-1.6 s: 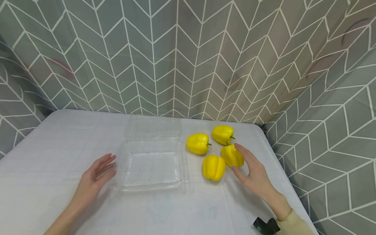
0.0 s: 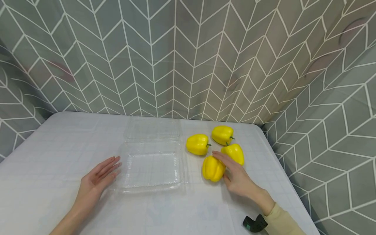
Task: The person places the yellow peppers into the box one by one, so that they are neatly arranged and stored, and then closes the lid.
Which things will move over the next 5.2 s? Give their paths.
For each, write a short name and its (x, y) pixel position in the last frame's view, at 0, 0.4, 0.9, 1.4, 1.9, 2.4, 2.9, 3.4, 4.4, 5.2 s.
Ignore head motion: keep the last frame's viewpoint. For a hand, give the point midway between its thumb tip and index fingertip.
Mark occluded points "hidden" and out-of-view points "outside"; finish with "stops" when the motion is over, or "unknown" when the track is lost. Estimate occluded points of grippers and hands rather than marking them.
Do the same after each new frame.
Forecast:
yellow bell pepper: (213, 168) (213, 169) (212, 170) (211, 170) (210, 170) (210, 170) (209, 169) (209, 166) (202, 159) (190, 155)
right hand: (218, 166) (217, 168) (214, 169) (212, 170) (212, 170) (211, 171) (210, 170) (210, 167) (203, 159) (191, 155)

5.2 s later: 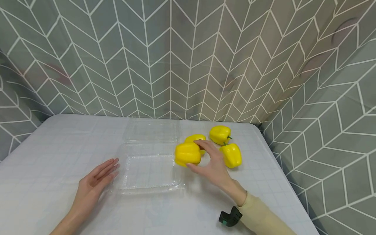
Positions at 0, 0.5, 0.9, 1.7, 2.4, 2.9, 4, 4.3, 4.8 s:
yellow bell pepper: (187, 155) (177, 155) (170, 155) (165, 159) (165, 161) (164, 160) stops
right hand: (189, 155) (178, 155) (170, 155) (165, 159) (164, 161) (165, 160) (167, 158) stops

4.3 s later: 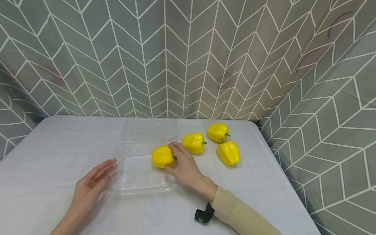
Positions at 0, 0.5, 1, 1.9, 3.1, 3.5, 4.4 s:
right hand: (164, 157) (164, 157) (165, 157) (176, 155) (196, 150) (198, 146) (197, 141)

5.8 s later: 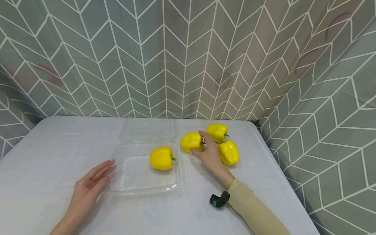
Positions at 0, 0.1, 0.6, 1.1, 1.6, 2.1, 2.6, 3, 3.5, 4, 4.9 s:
yellow bell pepper: (192, 143) (191, 143) (192, 143) (192, 143) (191, 142) (192, 139) (190, 138) (187, 139) (175, 142) (163, 145) (142, 153)
right hand: (194, 140) (194, 140) (193, 141) (193, 142) (193, 141) (194, 137) (192, 136) (190, 137) (178, 140) (166, 144) (144, 153)

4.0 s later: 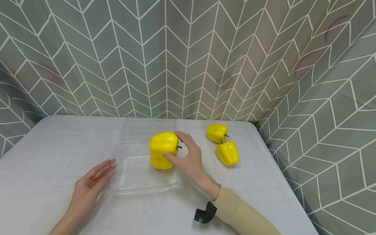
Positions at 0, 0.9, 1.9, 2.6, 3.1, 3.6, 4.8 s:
yellow bell pepper: (164, 145) (144, 153) (131, 158) (129, 160) (130, 161) (131, 160) (132, 159)
right hand: (167, 143) (145, 152) (131, 156) (127, 158) (129, 160) (131, 159) (132, 157)

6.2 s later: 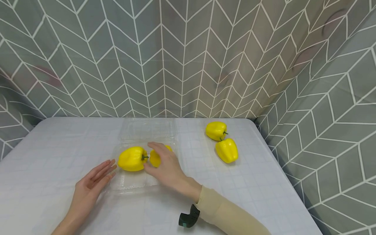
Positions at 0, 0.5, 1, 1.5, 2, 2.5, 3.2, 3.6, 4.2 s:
right hand: (143, 155) (153, 154) (168, 151) (189, 147) (211, 144) (227, 141) (238, 144) (236, 146) (230, 146)

